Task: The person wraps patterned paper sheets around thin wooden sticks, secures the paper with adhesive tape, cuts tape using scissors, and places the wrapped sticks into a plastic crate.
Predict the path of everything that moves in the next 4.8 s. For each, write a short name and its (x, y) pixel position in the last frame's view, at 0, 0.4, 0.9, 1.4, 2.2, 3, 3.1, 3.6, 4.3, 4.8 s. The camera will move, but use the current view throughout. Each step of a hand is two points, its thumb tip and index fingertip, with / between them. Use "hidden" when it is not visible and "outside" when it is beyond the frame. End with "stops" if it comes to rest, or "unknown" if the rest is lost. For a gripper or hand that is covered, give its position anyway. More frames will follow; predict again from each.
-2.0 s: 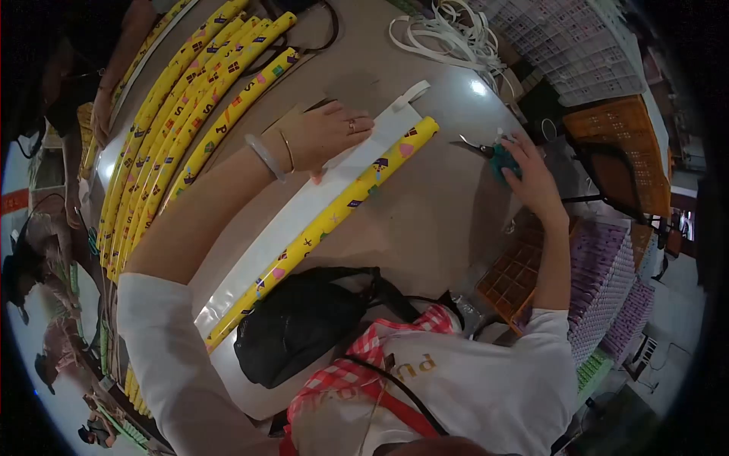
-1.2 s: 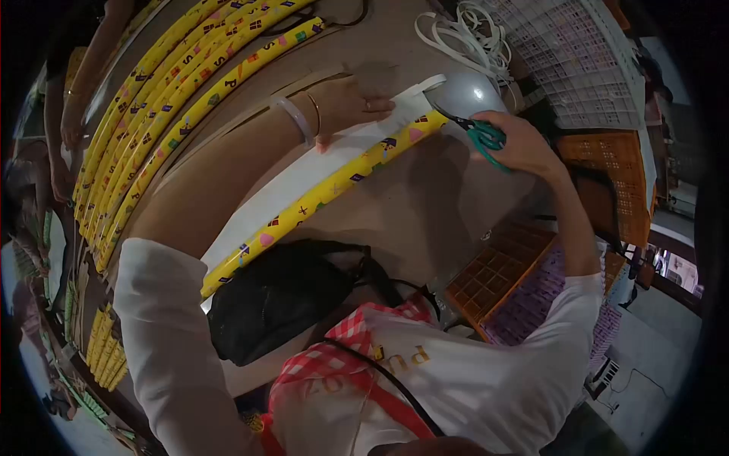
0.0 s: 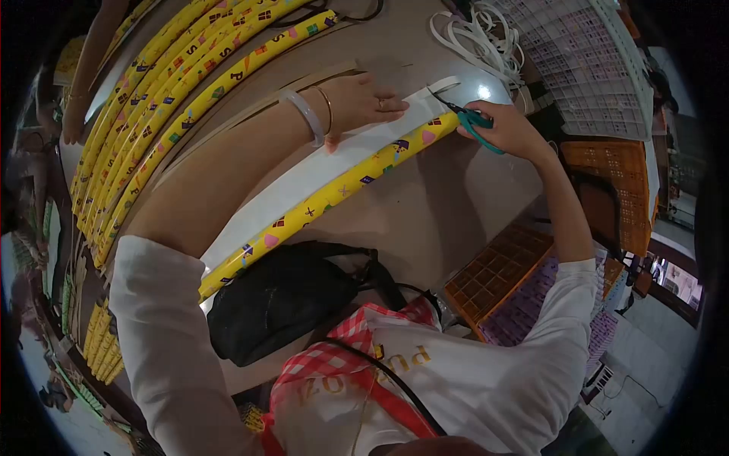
teal-handled scissors: (469, 119) (469, 119) (468, 118) (468, 119) (478, 129) (473, 140) (473, 141) (473, 141) (473, 141) hidden
small white tape roll: (447, 83) (447, 83) (447, 83) (447, 83) (447, 83) (385, 13) (390, 15) hidden hidden hidden
yellow patterned paper roll: (330, 195) (330, 195) (330, 195) (330, 195) (330, 195) (330, 195) (330, 195) (251, 240) (231, 252) (231, 254)
right hand: (461, 132)/(468, 112) (461, 130)/(466, 115) (460, 127)/(464, 118) (462, 129)/(464, 118) (481, 126)/(483, 106) (385, 21)/(389, 18) (394, 26)/(399, 20) (408, 72)/(408, 70) (199, 243)/(208, 237) (249, 198)/(259, 192)

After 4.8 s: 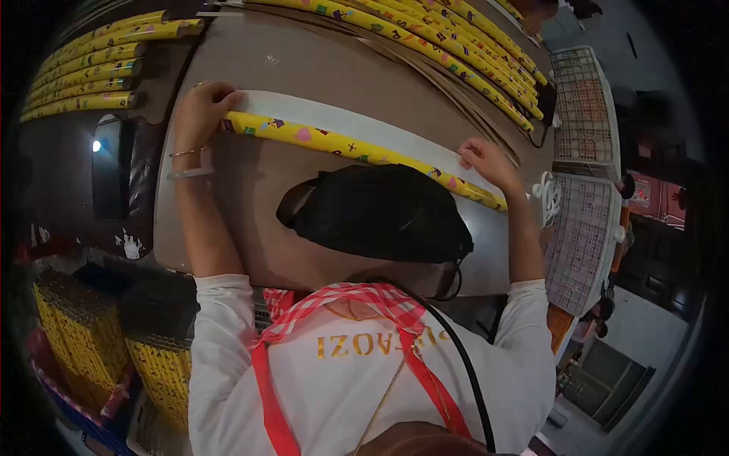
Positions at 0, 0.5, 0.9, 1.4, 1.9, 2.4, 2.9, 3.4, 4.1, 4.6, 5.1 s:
yellow patterned paper roll: (376, 154) (368, 153) (361, 152) stops
right hand: (463, 152)/(462, 155) (253, 94)/(254, 87) (248, 90)/(249, 86) (238, 95)/(247, 90) (239, 91)/(247, 86) (244, 97)/(248, 91) (237, 95)/(246, 91) (237, 95)/(248, 90) (239, 93)/(247, 87) (240, 93)/(247, 89) (261, 91)/(269, 87)

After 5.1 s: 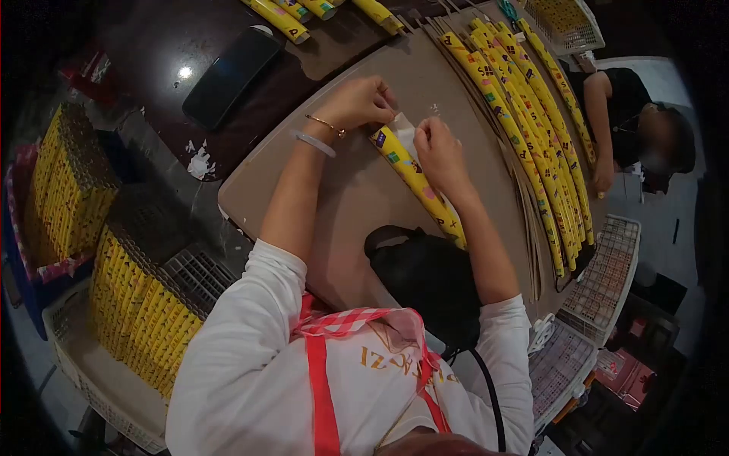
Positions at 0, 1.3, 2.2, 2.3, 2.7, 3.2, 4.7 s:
yellow patterned paper roll: (456, 231) (465, 244) (500, 300) (498, 297) (500, 299) (506, 298) (496, 275)
left hand: (392, 116)/(387, 103) (398, 114)/(389, 99) (418, 200)/(442, 186) (420, 201)/(441, 189) (428, 212)/(445, 200) (461, 238)/(474, 225) (551, 241)/(551, 230)
right hand: (418, 131)/(423, 131) (521, 314)/(522, 314) (499, 321)/(512, 312) (500, 320)/(512, 311) (504, 327)/(513, 320) (521, 247)/(523, 244) (586, 306)/(589, 299)

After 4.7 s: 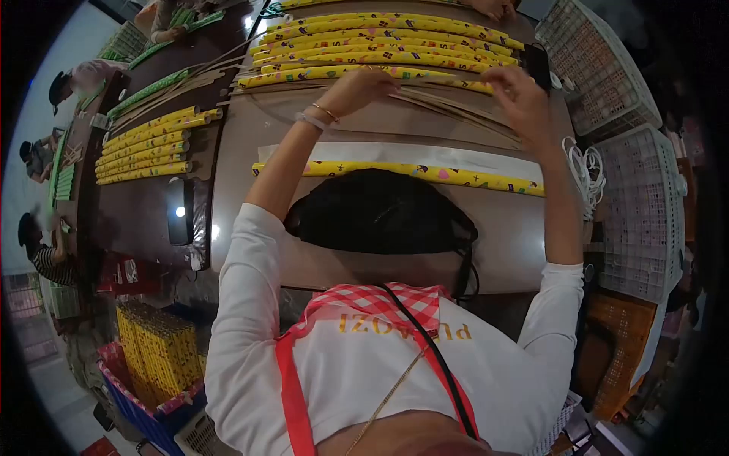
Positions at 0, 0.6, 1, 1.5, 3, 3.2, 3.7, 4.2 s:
thin flat wooden stick: (427, 83) (411, 162) (392, 153) (384, 151) (364, 146) stops
left hand: (395, 91)/(395, 84) (232, 150)/(236, 148) (329, 145)/(334, 135) (453, 180)/(454, 174) (253, 156)/(254, 157) (255, 154)/(255, 154) stops
right hand: (495, 83)/(490, 75) (547, 183)/(545, 180) (518, 187)/(514, 182) (544, 181)/(543, 175) (495, 159)/(493, 156) stops

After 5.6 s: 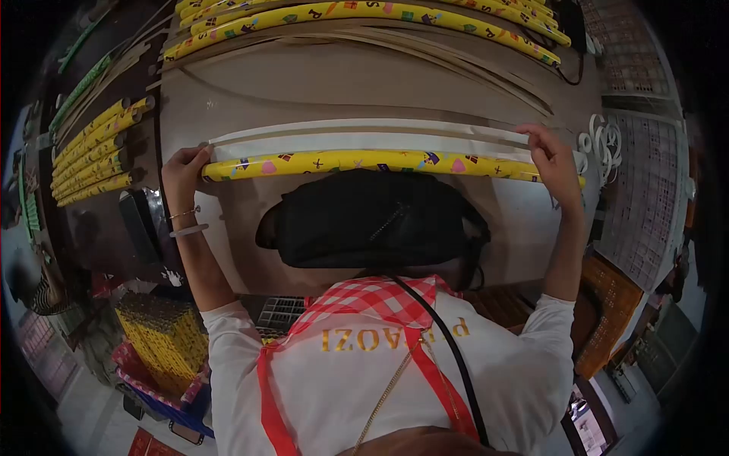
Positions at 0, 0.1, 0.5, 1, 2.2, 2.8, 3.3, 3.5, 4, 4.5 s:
thin flat wooden stick: (382, 127) (378, 130) (373, 129) (371, 127) (294, 125) (344, 127) (364, 124) (370, 123) (374, 125) (376, 124)
right hand: (536, 149)/(522, 139) (539, 152)/(523, 144) (522, 147)/(528, 155) (407, 115)/(408, 114) (296, 137)/(310, 132) (362, 128)/(373, 129) (430, 127)/(439, 132) (447, 125)/(453, 131) (453, 128)/(462, 134) (454, 127)/(464, 133)

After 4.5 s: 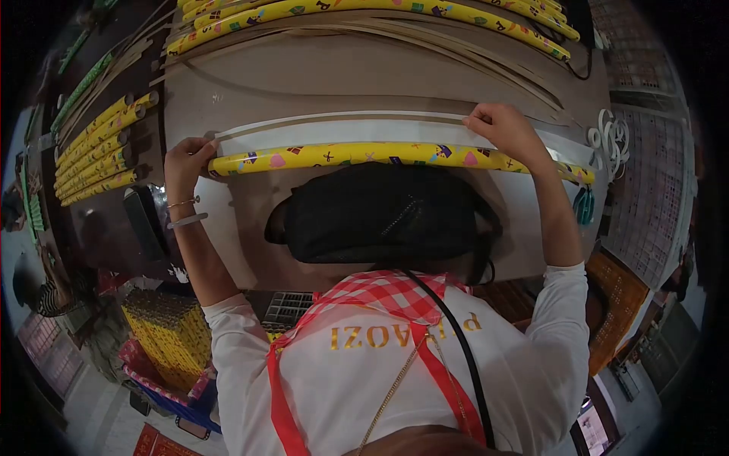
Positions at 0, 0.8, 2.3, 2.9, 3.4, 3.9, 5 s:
thin flat wooden stick: (387, 116) (387, 115) (371, 113) (382, 113) (390, 114) (400, 116) (474, 124)
left hand: (213, 139)/(209, 143) (213, 140)/(209, 143) (252, 125)/(249, 125) (353, 116)/(348, 113) (263, 126)/(250, 122) (334, 107)/(326, 104) (454, 134)/(465, 131)
right hand: (465, 120)/(476, 126) (469, 119)/(481, 124) (468, 120)/(479, 119) (469, 119)/(479, 119) (470, 121)/(479, 120) (469, 120)/(478, 119) (530, 131)/(530, 124)

